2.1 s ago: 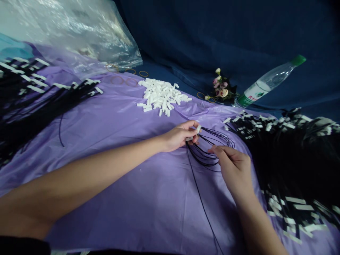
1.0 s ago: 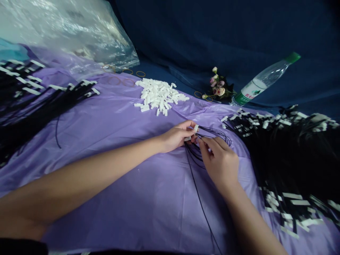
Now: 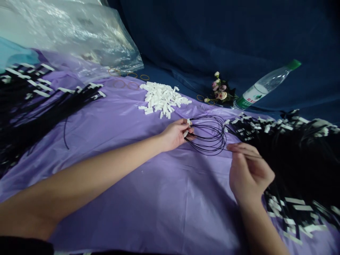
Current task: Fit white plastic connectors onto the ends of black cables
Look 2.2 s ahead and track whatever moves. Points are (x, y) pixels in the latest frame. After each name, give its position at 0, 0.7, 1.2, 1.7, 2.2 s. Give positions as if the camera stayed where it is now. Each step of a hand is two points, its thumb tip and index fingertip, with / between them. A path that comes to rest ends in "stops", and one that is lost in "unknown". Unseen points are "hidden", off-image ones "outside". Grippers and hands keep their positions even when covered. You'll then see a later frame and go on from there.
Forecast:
black cable bundle with white connectors: (208, 135) (213, 144) (213, 145) (209, 146) (213, 147)
left hand: (190, 125)/(190, 123) (199, 132)/(198, 132) (201, 133)/(199, 133) (203, 135)/(202, 137) (203, 133)/(200, 133)
right hand: (236, 153)/(235, 152) (211, 152)/(209, 153) (211, 150)/(208, 150) (206, 145)/(202, 145) (214, 143)/(220, 131)

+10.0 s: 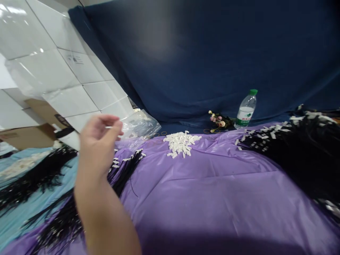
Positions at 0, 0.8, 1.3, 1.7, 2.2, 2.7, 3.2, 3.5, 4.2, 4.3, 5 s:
black cable bundle with white connector: hidden hidden (150, 124) (224, 174) (237, 195) (236, 189) (238, 189) (237, 191) (237, 186) stops
white plastic connector: hidden hidden (191, 150) (223, 136) (226, 160) (227, 155) (226, 157) (226, 159) (221, 154) (220, 153) (216, 149)

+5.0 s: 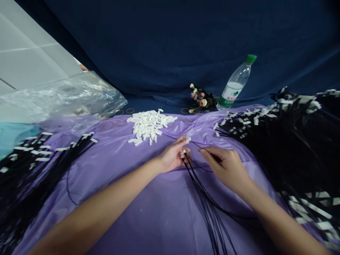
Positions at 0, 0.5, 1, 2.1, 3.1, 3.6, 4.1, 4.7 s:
white plastic connector: (188, 140) (191, 143) (192, 144) (195, 152) (190, 143) stops
left hand: (190, 140)/(187, 143) (193, 144)/(190, 147) (195, 145)/(191, 149) (197, 152)/(194, 156) (194, 142)/(191, 147) stops
right hand: (202, 154)/(203, 162) (207, 151)/(204, 146) (208, 150)/(207, 150) (205, 154)/(201, 153) (198, 172)/(196, 175) (194, 169)/(192, 174) (199, 160)/(198, 162) (259, 122)/(253, 124)

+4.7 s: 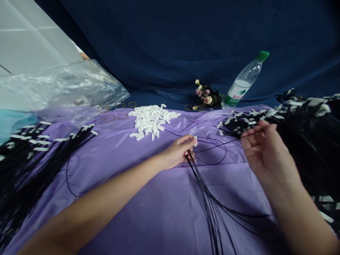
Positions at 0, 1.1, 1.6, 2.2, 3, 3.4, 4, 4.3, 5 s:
white plastic connector: (195, 141) (198, 143) (199, 145) (200, 149) (194, 141) stops
left hand: (198, 139)/(196, 146) (202, 143)/(199, 146) (203, 145)/(200, 149) (204, 151)/(200, 154) (197, 139)/(194, 145) stops
right hand: (270, 122)/(262, 123) (217, 151)/(217, 147) (217, 151)/(219, 147) (215, 152)/(211, 149) (206, 169)/(200, 164) (202, 166)/(200, 161) (228, 144)/(228, 138) (256, 142)/(255, 130) (307, 126)/(310, 127)

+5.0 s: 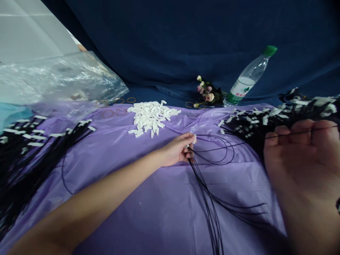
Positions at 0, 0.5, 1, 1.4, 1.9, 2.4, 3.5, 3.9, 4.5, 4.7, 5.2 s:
black cable bundle with white connector: (203, 183) (204, 185) (204, 186) (203, 186) (203, 188) (203, 189) (203, 190) (203, 190) (202, 190) (203, 187) (203, 184)
white plastic connector: (194, 139) (197, 141) (199, 143) (199, 144) (200, 145) (201, 146) (200, 150) (201, 150) (200, 150) (198, 144) (194, 139)
left hand: (198, 136)/(194, 143) (200, 140)/(197, 145) (201, 142)/(198, 147) (201, 143)/(197, 147) (203, 143)/(198, 148) (204, 145)/(200, 149) (204, 148)/(200, 152) (205, 149)/(200, 154) (205, 148)/(200, 152) (202, 142)/(199, 147) (197, 136)/(194, 142)
right hand: (318, 125)/(323, 127) (218, 151)/(222, 146) (218, 150)/(222, 147) (217, 150)/(223, 148) (218, 149)/(227, 151) (219, 149)/(228, 153) (217, 152)/(222, 156) (217, 151)/(222, 155) (216, 152)/(217, 154) (219, 152)/(216, 151) (208, 167)/(202, 159)

